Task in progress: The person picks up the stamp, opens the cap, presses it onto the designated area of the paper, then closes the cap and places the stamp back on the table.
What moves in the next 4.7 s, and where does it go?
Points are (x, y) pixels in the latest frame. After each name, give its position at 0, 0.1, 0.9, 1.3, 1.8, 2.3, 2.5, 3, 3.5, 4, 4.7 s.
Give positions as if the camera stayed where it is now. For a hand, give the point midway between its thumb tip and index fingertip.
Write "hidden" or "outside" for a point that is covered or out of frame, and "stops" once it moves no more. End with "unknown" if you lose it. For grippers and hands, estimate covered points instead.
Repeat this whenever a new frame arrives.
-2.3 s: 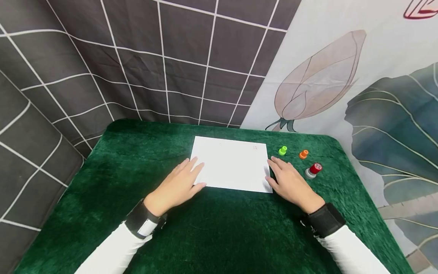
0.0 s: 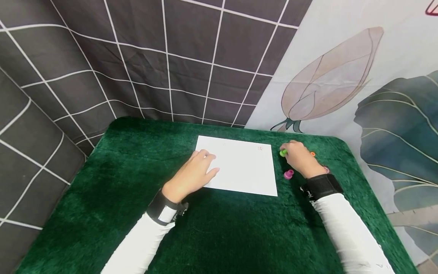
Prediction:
green stamp: (283, 152) (282, 153) (276, 144) (273, 144) (258, 148) (251, 151) (250, 151) (249, 152) (250, 151) (248, 153) (261, 149)
green stamp cap: (282, 154) (281, 155) (271, 143) (266, 144) (251, 148) (244, 150) (243, 150) (241, 151) (242, 150) (241, 152) (217, 137)
left hand: (219, 164) (220, 163) (223, 144) (229, 140) (243, 147) (247, 150) (247, 150) (245, 152) (246, 151) (245, 153) (221, 139)
right hand: (287, 152) (286, 152) (279, 144) (277, 145) (262, 150) (256, 152) (254, 153) (252, 154) (252, 153) (252, 155) (265, 150)

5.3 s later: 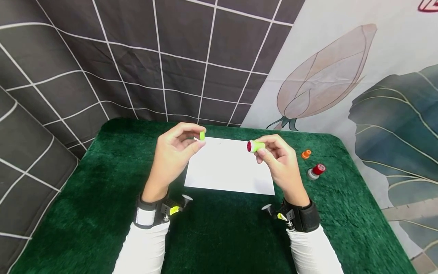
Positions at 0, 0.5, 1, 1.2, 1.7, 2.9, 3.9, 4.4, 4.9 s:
green stamp: (256, 146) (230, 145) (209, 142) (205, 143) (201, 146) (198, 147) (209, 138) (224, 139) (238, 145)
green stamp cap: (202, 135) (194, 133) (190, 133) (189, 133) (189, 133) (190, 133) (190, 134) (199, 138) (208, 142)
left hand: (206, 136) (197, 135) (194, 134) (193, 134) (193, 134) (194, 135) (194, 134) (203, 138) (212, 142)
right hand: (260, 146) (232, 146) (210, 143) (206, 144) (203, 145) (201, 148) (210, 140) (225, 141) (239, 145)

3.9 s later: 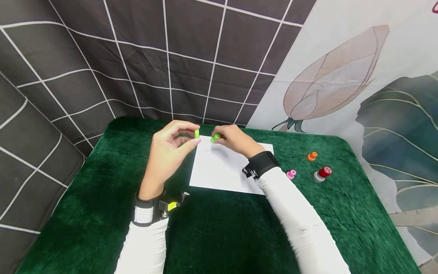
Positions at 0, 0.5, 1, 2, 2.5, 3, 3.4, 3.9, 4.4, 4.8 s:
green stamp: (215, 139) (231, 140) (245, 146) (245, 151) (243, 152) (238, 151) (237, 150) (217, 140) (191, 131) (170, 132)
green stamp cap: (197, 134) (206, 139) (217, 143) (234, 150) (236, 152) (231, 151) (231, 150) (213, 141) (188, 133) (168, 134)
left hand: (201, 135) (210, 138) (219, 142) (236, 151) (239, 152) (237, 150) (238, 149) (218, 139) (194, 131) (173, 132)
right hand: (215, 141) (231, 141) (246, 146) (245, 153) (243, 154) (240, 152) (238, 152) (242, 148) (248, 145) (256, 147)

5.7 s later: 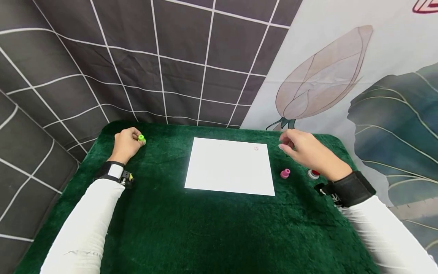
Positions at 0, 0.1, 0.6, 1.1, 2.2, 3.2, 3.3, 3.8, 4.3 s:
orange stamp: (305, 155) (305, 155) (305, 155) (305, 155) (306, 155) (274, 140) (270, 140) (257, 154) (251, 158)
orange stamp cap: (304, 157) (304, 157) (304, 157) (304, 157) (305, 158) (269, 141) (265, 141) (249, 153) (243, 157)
left hand: (143, 139) (143, 140) (141, 137) (149, 127) (198, 159) (206, 142) (209, 142) (238, 151) (244, 159)
right hand: (284, 145) (286, 147) (294, 146) (304, 144) (307, 154) (277, 141) (273, 142) (258, 154) (252, 160)

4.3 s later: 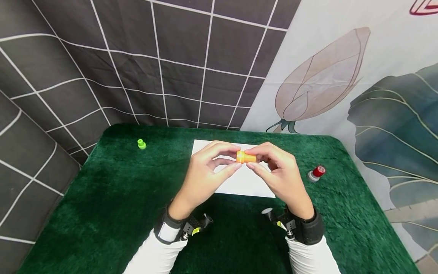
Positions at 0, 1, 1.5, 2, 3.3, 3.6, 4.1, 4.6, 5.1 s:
orange stamp: (247, 158) (253, 156) (252, 155) (238, 152) (217, 152) stops
orange stamp cap: (239, 156) (224, 151) (206, 145) (197, 141) (192, 140) stops
left hand: (243, 159) (228, 153) (209, 147) (201, 143) (196, 141) stops
right hand: (251, 161) (256, 159) (255, 156) (240, 154) (221, 151) (221, 150) (221, 153) stops

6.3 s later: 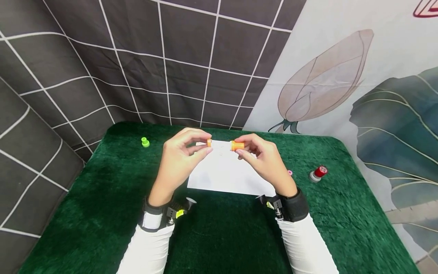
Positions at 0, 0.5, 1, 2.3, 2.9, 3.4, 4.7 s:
orange stamp: (237, 146) (241, 151) (237, 153) (232, 156) (208, 146) (182, 142) (177, 144)
orange stamp cap: (209, 143) (217, 147) (226, 153) (226, 157) (204, 148) (181, 144) (177, 147)
left hand: (213, 144) (222, 147) (231, 154) (237, 155) (212, 147) (185, 142) (180, 144)
right hand: (238, 148) (244, 153) (239, 155) (235, 157) (252, 149) (266, 147) (292, 161)

